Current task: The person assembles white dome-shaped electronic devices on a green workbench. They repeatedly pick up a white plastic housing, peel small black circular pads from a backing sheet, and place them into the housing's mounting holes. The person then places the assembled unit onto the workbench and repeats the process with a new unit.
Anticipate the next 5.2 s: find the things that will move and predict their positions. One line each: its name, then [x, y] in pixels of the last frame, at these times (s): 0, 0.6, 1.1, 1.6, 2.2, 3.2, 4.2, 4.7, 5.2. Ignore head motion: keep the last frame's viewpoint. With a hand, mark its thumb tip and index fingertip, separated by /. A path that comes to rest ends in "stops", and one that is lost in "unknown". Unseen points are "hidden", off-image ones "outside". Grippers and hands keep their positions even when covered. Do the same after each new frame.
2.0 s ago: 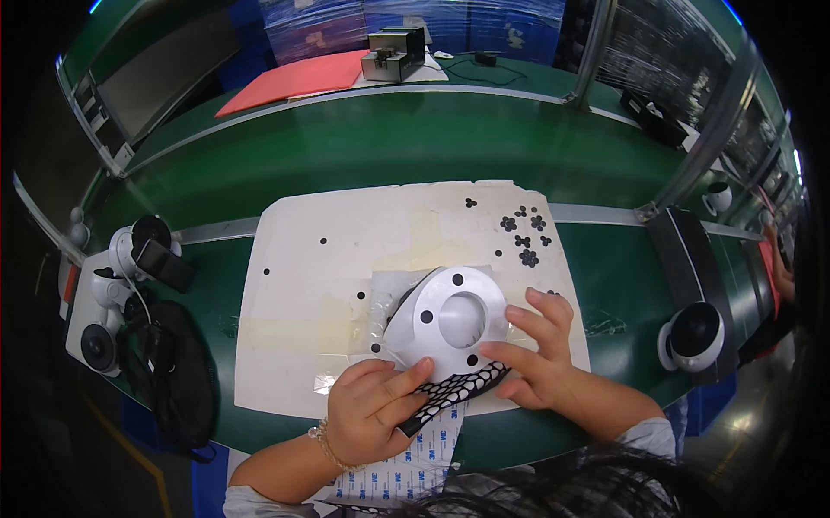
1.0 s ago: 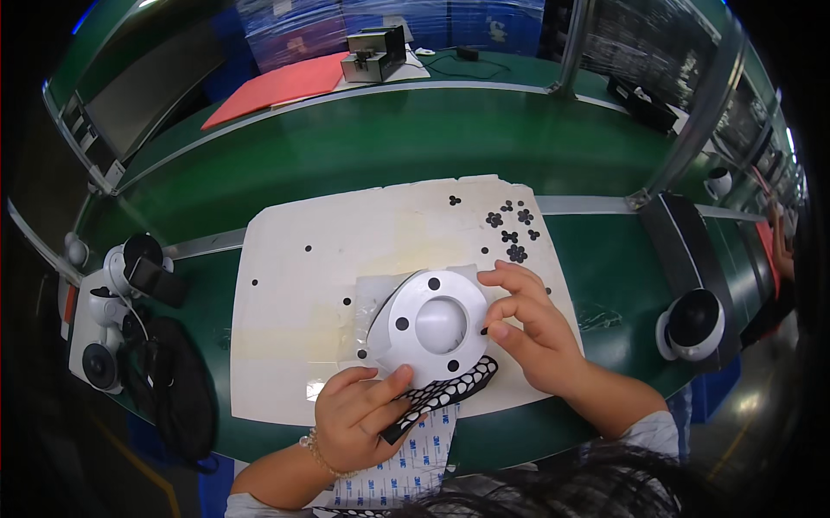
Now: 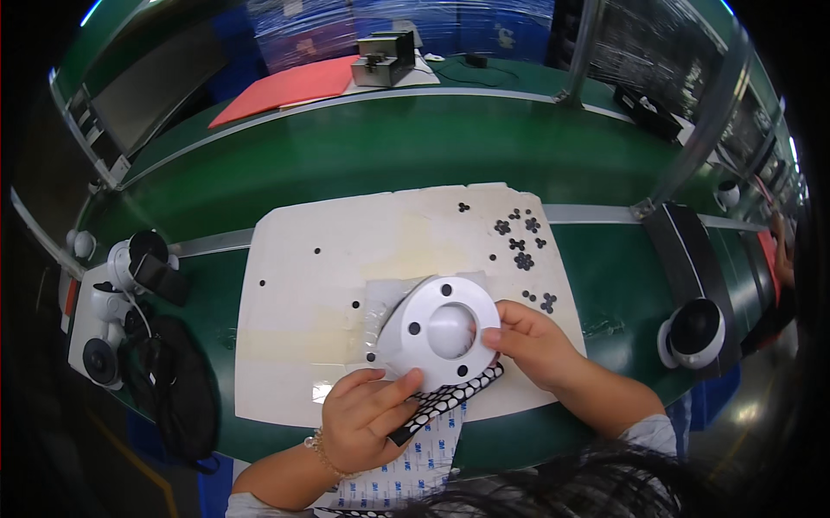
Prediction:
white dome-shaped device: [438, 332] [557, 153] [682, 180] stops
white dome-shaped device: [693, 334] [693, 334] [695, 339] [495, 340] [434, 325] [434, 325] [434, 325] [438, 329] [438, 334]
backing sheet of black adhesive pads: [425, 434] [430, 429] [441, 429] [430, 441] [409, 447] [410, 452] [414, 449] [435, 422] [438, 417]
left hand: [408, 416]/[411, 404] [402, 424]/[419, 408] [403, 432]/[432, 409] [404, 444]/[426, 425] [416, 424]/[401, 411] [411, 427]/[411, 412] [422, 442]/[406, 427] [424, 429]/[418, 407] [417, 436]/[418, 416]
right hand: [486, 331]/[469, 332] [548, 195]/[553, 187] [648, 359]/[671, 342] [556, 294]/[541, 260] [439, 425]/[431, 401] [448, 436]/[431, 435] [444, 491]/[425, 499] [494, 294]/[495, 223] [490, 304]/[488, 242]

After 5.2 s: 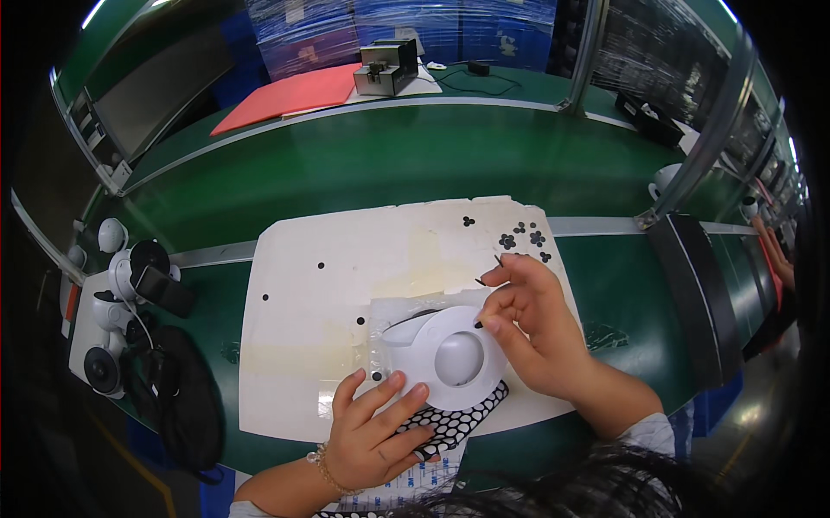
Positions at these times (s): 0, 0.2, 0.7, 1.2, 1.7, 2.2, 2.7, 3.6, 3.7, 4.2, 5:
white dome-shaped device: [445, 354] [446, 353] [438, 357] [427, 354] [423, 359] [426, 364] [427, 365] [440, 366] [440, 366] [436, 371] [453, 315]
backing sheet of black adhesive pads: [444, 434] [445, 433] [442, 440] [444, 441] [440, 444] [433, 451] [432, 452] [440, 445] [441, 445] [440, 446] [434, 452]
left hand: [423, 452]/[424, 432] [411, 448]/[424, 436] [423, 450]/[426, 433] [418, 448]/[429, 434] [433, 447]/[428, 431] [438, 446]/[424, 427] [441, 442]/[415, 432] [437, 438]/[398, 439] [438, 439]/[398, 440] [439, 438]/[397, 440] [441, 441]/[430, 419]
right hand: [496, 322]/[496, 261] [495, 327]/[493, 273] [474, 339]/[470, 286] [448, 337]/[452, 272] [453, 349]/[439, 318] [460, 400]/[458, 395] [469, 413]/[468, 395] [503, 380]/[502, 374] [501, 384]/[499, 377] [500, 384]/[503, 378] [539, 291]/[512, 272]

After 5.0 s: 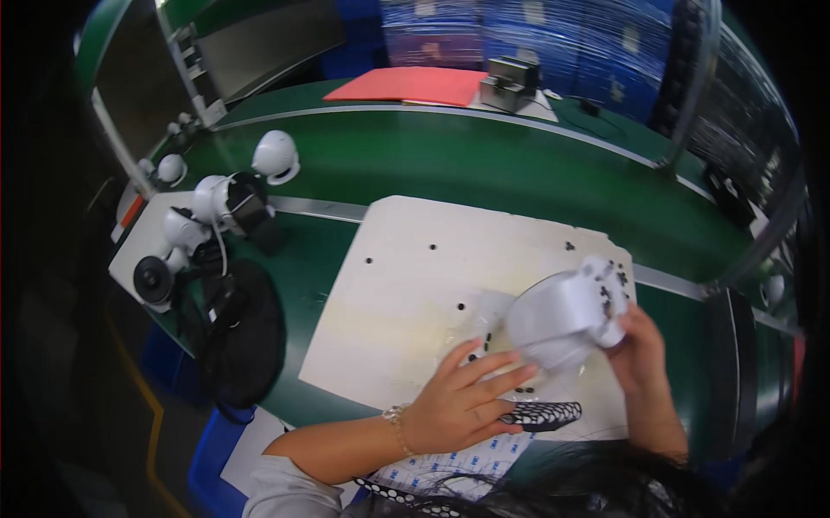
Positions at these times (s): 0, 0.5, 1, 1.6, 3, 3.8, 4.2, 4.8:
white dome-shaped device: [564, 315] [636, 214] [717, 251] stops
white dome-shaped device: [275, 157] [275, 157] [275, 157] [275, 157] [275, 157] [275, 157] [275, 157] [427, 158]
backing sheet of black adhesive pads: [499, 440] [513, 432] [484, 410] [491, 417] [486, 423] [489, 427] [486, 422] [476, 405]
left hand: [508, 432]/[507, 408] [513, 427]/[533, 402] [479, 361]/[471, 342] [487, 379]/[478, 370] [495, 375]/[500, 365] [485, 387]/[482, 380] [486, 393]/[492, 379] [481, 402]/[502, 385]
right hand: [625, 317]/[603, 297] [624, 243]/[624, 237] [544, 389]/[555, 338] [539, 376]/[547, 339] [529, 378]/[526, 365] [536, 393]/[533, 375] [555, 378]/[544, 351] [422, 210]/[430, 188]

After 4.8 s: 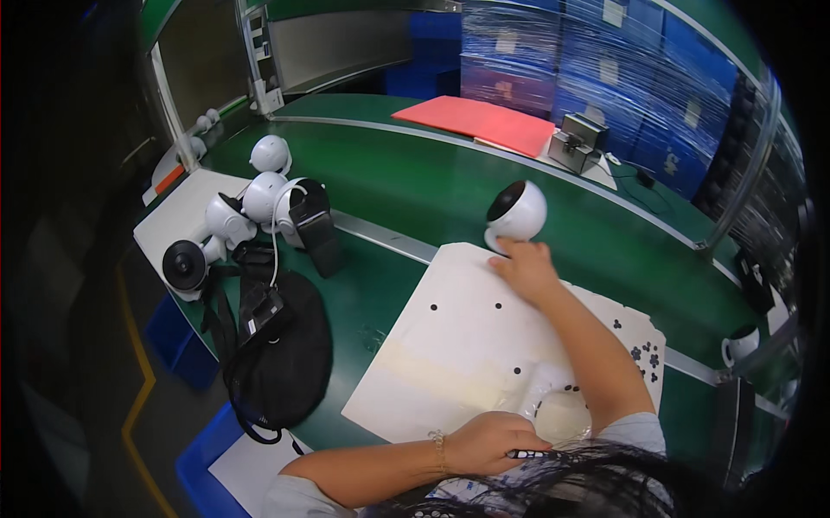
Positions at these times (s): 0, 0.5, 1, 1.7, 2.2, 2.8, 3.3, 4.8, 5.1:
white dome-shaped device: [516, 214] [612, 382] [593, 415] [593, 415] [593, 415] [599, 422] [604, 419] stops
backing sheet of black adhesive pads: [519, 461] [537, 501] [532, 497] [527, 499] [533, 491] [545, 490] [547, 489] [539, 495] [538, 495]
left hand: [523, 458]/[546, 446] [517, 497]/[549, 484] [528, 479]/[547, 465] [539, 476]/[546, 468] [521, 485]/[548, 472] [525, 482]/[545, 479] [523, 481]/[547, 477] [542, 474]/[549, 473] [542, 475]/[549, 472]
right hand: [494, 261]/[504, 240] [650, 355]/[639, 346] [585, 481]/[595, 466] [565, 498]/[563, 496] [580, 506]/[586, 499] [631, 413]/[663, 360] [625, 437]/[637, 415] [590, 462]/[593, 460] [585, 470]/[591, 458]

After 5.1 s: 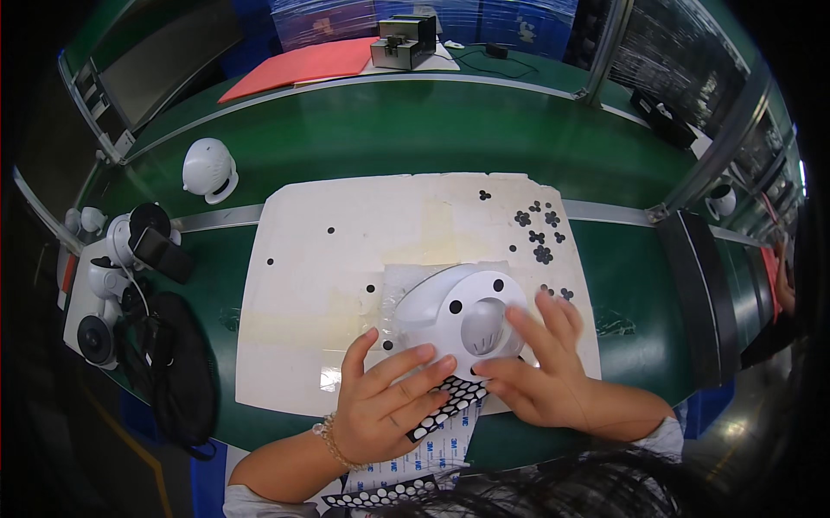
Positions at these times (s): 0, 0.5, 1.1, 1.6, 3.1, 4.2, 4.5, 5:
white dome-shaped device: [459, 319] [471, 319] [471, 319] [473, 317] [679, 165] stops
white dome-shaped device: [209, 170] [209, 170] [209, 170] [209, 170] [329, 141] [458, 313] [463, 320] [463, 320]
backing sheet of black adhesive pads: [438, 430] [441, 425] [443, 426] [445, 424] [473, 391] [423, 431] stops
left hand: [435, 404]/[437, 400] [444, 419]/[434, 406] [431, 417]/[431, 404] [433, 413]/[434, 400] [440, 416]/[461, 402] [413, 421]/[433, 395] [409, 403]/[406, 385] [412, 402]/[402, 389]
right hand: [487, 385]/[484, 369] [489, 407]/[487, 387] [518, 349]/[514, 341] [514, 354]/[512, 341] [328, 204]/[337, 178] [504, 290]/[500, 269] [511, 389]/[531, 325] [503, 399]/[502, 390]

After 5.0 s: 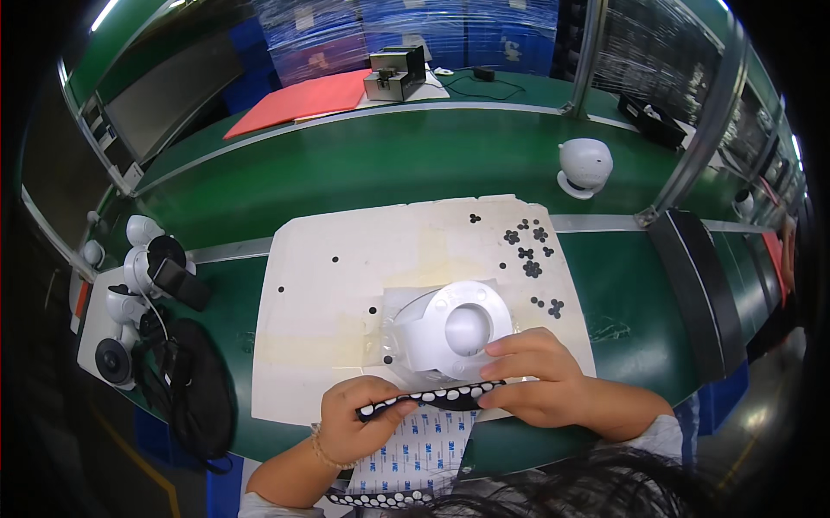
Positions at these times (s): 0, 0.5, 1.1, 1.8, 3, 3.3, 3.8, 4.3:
backing sheet of black adhesive pads: [421, 427] [426, 428] [430, 432] [414, 445] [453, 420] [451, 421] stops
left hand: [412, 408]/[402, 396] [415, 407]/[403, 396] [436, 414]/[427, 406] [430, 414]/[428, 398] [426, 425]/[435, 409] [429, 431]/[434, 412] [424, 429]/[434, 412] [419, 425]/[436, 407]
right hand: [493, 401]/[490, 391] [492, 397]/[493, 386] [478, 413]/[472, 395] [450, 427]/[416, 413] [499, 309]/[501, 265] [487, 312]/[490, 261] [462, 321]/[457, 276] [475, 338]/[457, 317]

